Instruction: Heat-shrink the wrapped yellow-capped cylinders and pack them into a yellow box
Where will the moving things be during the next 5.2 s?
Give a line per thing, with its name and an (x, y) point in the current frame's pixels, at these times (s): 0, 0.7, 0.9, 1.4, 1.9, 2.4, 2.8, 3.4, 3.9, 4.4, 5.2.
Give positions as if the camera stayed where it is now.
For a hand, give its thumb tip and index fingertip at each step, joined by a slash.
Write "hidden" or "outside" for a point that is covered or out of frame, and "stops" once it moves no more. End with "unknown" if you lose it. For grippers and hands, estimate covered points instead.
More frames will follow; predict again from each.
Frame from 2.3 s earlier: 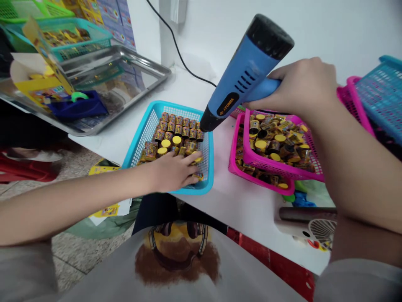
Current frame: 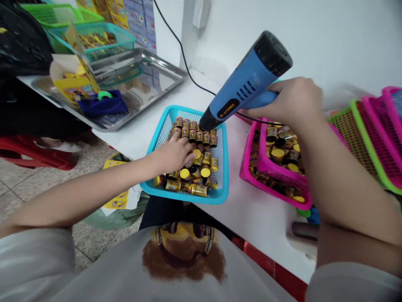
blue heat gun: (246, 82) (210, 84) (205, 84) (244, 76) (255, 75) (263, 91) (242, 93) (223, 97) (228, 90) (279, 84) (205, 96)
right hand: (245, 111)/(262, 101) (212, 114)/(226, 98) (207, 116)/(223, 102) (240, 108)/(257, 92) (247, 109)/(264, 93) (249, 119)/(271, 96) (245, 118)/(262, 97) (227, 122)/(248, 106) (228, 113)/(244, 110) (255, 112)/(276, 112) (211, 117)/(217, 111)

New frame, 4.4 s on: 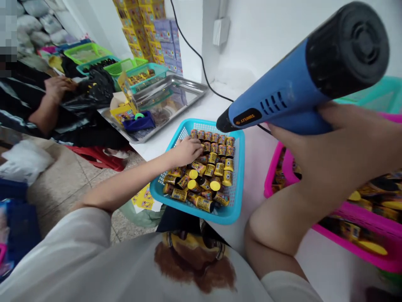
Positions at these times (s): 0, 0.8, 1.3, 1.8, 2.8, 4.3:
blue heat gun: (298, 84) (211, 108) (210, 110) (249, 90) (213, 109) (282, 93)
left hand: (201, 151)/(200, 154) (151, 173)/(159, 178) (147, 175)/(156, 180) (191, 163)/(199, 162) (127, 170)/(139, 170) (192, 148)/(193, 150)
right hand: (268, 119)/(302, 117) (218, 128)/(228, 122) (215, 135)/(230, 125) (262, 121)/(270, 109) (222, 130)/(228, 121) (290, 119)/(292, 123)

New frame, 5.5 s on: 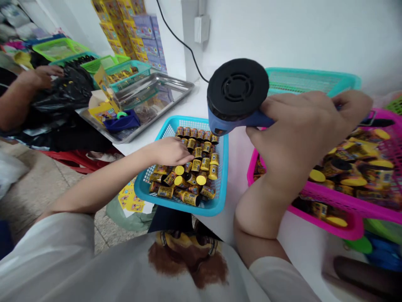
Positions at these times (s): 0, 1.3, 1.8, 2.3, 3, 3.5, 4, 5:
blue heat gun: (236, 99) (227, 107) (244, 89) (221, 91) (224, 81) (208, 93) (220, 89) (211, 94)
left hand: (194, 159)/(182, 163) (114, 170)/(124, 172) (190, 141)/(193, 135) (173, 151)/(174, 159) (179, 133)/(182, 131) (135, 160)/(143, 169) (162, 159)/(169, 160) (159, 131)/(165, 135)
right hand: (264, 110)/(254, 111) (247, 116)/(243, 121) (262, 111)/(255, 104) (236, 110)/(233, 104) (223, 107)/(231, 101) (213, 115)/(219, 108) (231, 109)/(232, 98) (220, 113)/(224, 104)

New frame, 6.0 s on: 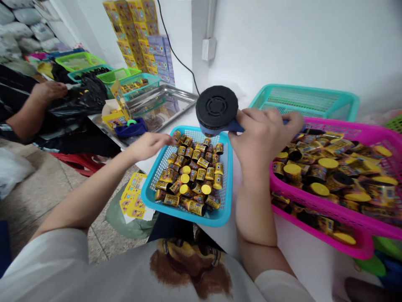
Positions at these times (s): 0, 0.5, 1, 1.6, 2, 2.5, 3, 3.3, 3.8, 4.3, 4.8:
blue heat gun: (217, 112) (256, 100) (225, 110) (218, 112) (225, 109) (222, 116) (227, 115) (228, 114) (231, 115) (267, 94) (231, 137)
blue plastic basket of yellow-capped cylinders: (189, 174) (189, 174) (189, 174) (189, 174) (189, 174) (189, 174) (189, 174) (189, 174) (187, 170) (189, 163) (187, 166)
left hand: (172, 140)/(176, 145) (212, 155)/(214, 145) (179, 158)/(182, 152) (143, 173)/(153, 174) (144, 177)/(153, 179) (146, 179)/(154, 181) (142, 183)/(151, 186) (130, 186)/(141, 188) (167, 211)/(172, 203) (167, 181)/(172, 177) (164, 202)/(164, 193)
right hand: (239, 122)/(230, 110) (270, 118)/(266, 115) (247, 126)/(236, 117) (233, 126)/(229, 116) (236, 128)/(235, 116) (243, 126)/(232, 119) (250, 128)/(244, 119) (244, 124)/(247, 119) (242, 136)/(256, 129) (257, 132)/(295, 130) (222, 163)/(247, 151)

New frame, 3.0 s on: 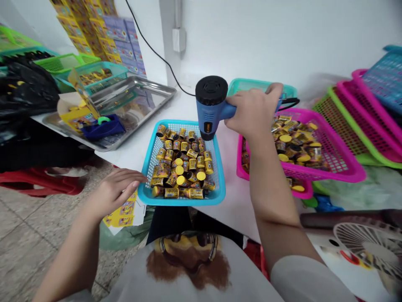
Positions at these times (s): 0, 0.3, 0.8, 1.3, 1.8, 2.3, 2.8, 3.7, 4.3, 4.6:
blue heat gun: (212, 106) (213, 104) (221, 104) (250, 83) (230, 118) (216, 96) (204, 74) (147, 91) (146, 117) (140, 126)
blue plastic basket of yellow-capped cylinders: (182, 163) (182, 163) (181, 161) (183, 154) (181, 157) (176, 162) stops
left hand: (137, 182)/(147, 184) (124, 189)/(136, 189) (168, 205)/(170, 197) (164, 175)/(167, 171) (162, 197)/(161, 189) (145, 197)/(134, 192) (149, 175)/(153, 169) (181, 204)/(180, 195) (181, 201)/(178, 192) (181, 202)/(178, 192)
right hand: (232, 116)/(226, 109) (228, 113)/(229, 108) (229, 122)/(238, 116) (243, 117)/(269, 113) (222, 145)/(236, 134) (208, 129)/(227, 110) (209, 95)/(228, 81) (147, 87)/(151, 85) (144, 113)/(145, 113) (141, 119)/(138, 122)

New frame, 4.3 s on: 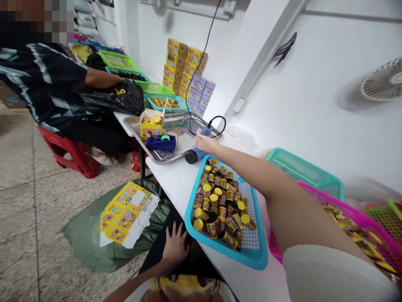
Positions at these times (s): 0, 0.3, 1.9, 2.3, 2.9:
blue heat gun: (200, 148) (192, 153) hidden hidden (222, 167)
right hand: (199, 144)/(197, 143) (194, 147)/(189, 148) outside/(261, 286) unknown

